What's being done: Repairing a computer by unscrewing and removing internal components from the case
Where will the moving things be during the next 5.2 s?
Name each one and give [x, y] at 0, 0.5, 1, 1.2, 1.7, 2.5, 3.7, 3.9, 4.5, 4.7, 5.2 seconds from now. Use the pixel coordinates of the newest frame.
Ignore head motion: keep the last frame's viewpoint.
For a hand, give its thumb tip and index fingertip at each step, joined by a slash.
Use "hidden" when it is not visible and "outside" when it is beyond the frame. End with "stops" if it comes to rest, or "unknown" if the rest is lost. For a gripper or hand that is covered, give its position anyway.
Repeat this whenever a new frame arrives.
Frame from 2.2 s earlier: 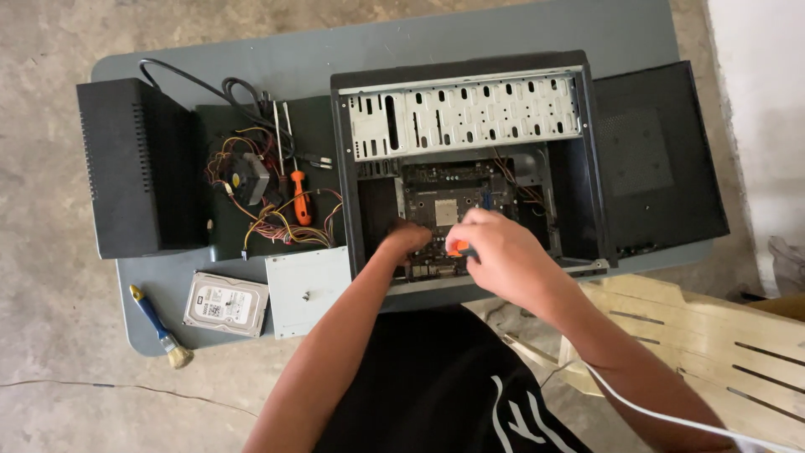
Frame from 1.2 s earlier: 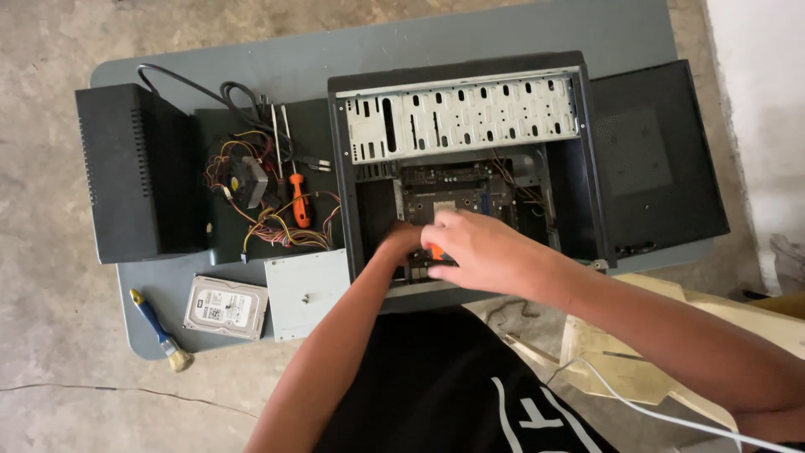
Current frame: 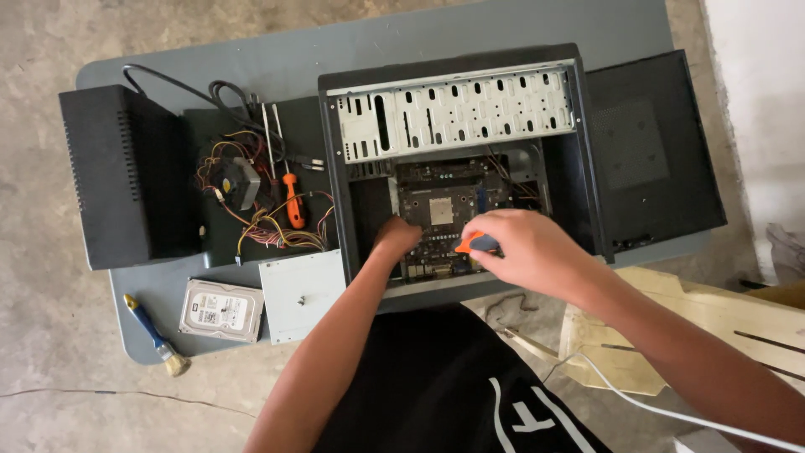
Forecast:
orange and black screwdriver: [465, 247] [556, 236] [575, 240] [584, 239] [576, 251] [564, 253] [542, 258] [551, 252] [547, 258] [552, 254] [580, 258]
left hand: [415, 233]/[410, 236] [413, 240]/[408, 236] [406, 239]/[407, 239] [406, 242]/[406, 240] [408, 240]/[406, 241] [411, 237]/[404, 240] [523, 252]/[529, 244] [521, 254]/[528, 243] [526, 255]/[524, 244] [523, 253]/[523, 243] [521, 251]/[521, 244]
right hand: [479, 259]/[470, 244] [572, 233]/[570, 239] [593, 236]/[587, 244] [585, 246]/[590, 240] [578, 261]/[577, 246] [562, 260]/[565, 256] [538, 266]/[543, 259] [549, 254]/[556, 251] [545, 264]/[553, 259] [551, 263]/[555, 254] [577, 262]/[580, 258]

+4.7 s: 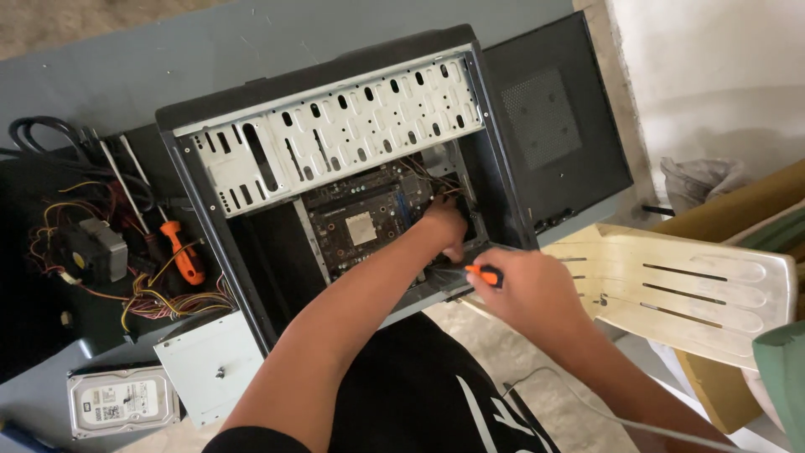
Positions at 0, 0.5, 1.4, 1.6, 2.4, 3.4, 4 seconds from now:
orange and black screwdriver: [474, 271] [502, 269] [481, 270] [476, 271] [463, 281] [468, 275] [465, 272]
left hand: [451, 253]/[450, 238] [448, 248]/[448, 238] [440, 262]/[440, 245] [440, 262]/[441, 246] [439, 264]/[441, 245] [444, 250]/[442, 240] [445, 250]/[441, 241]
right hand: [474, 282]/[477, 268] [499, 276]/[503, 268] [482, 280]/[482, 270] [477, 277]/[479, 270] [468, 296]/[470, 284] [470, 285]/[470, 247] [466, 290]/[477, 263]

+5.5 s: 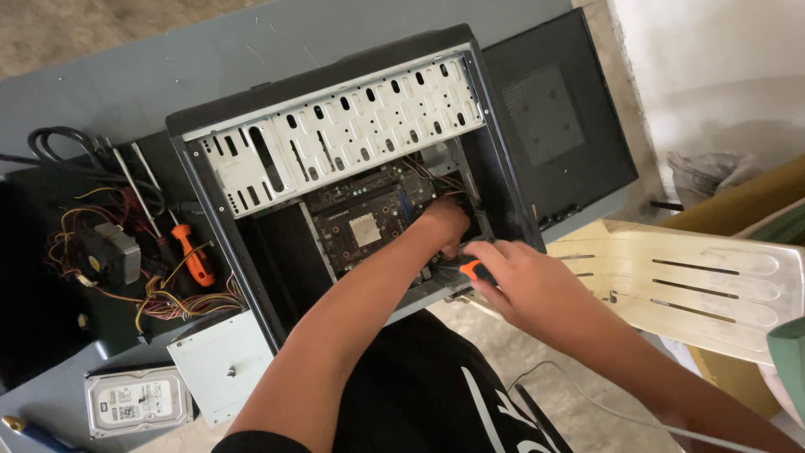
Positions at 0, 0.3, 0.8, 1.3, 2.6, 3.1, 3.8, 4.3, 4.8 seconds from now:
orange and black screwdriver: [467, 268] [472, 272] [475, 264] [465, 275] [473, 265] [472, 266] [500, 265] [507, 262] [507, 261]
right hand: [477, 285]/[472, 257] [476, 291]/[473, 257] [478, 282]/[475, 256] [480, 287]/[481, 279] [478, 271]/[492, 264] [473, 281]/[464, 245] [500, 272]/[496, 265] [506, 266]/[504, 260] [507, 266]/[504, 259]

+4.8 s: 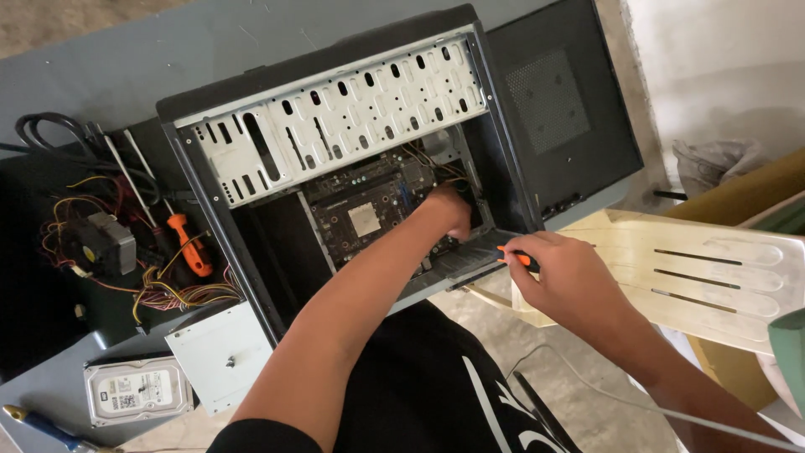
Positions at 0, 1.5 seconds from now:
orange and black screwdriver: [511, 253] [564, 257]
right hand: [510, 258]/[507, 251] [596, 265]/[587, 250]

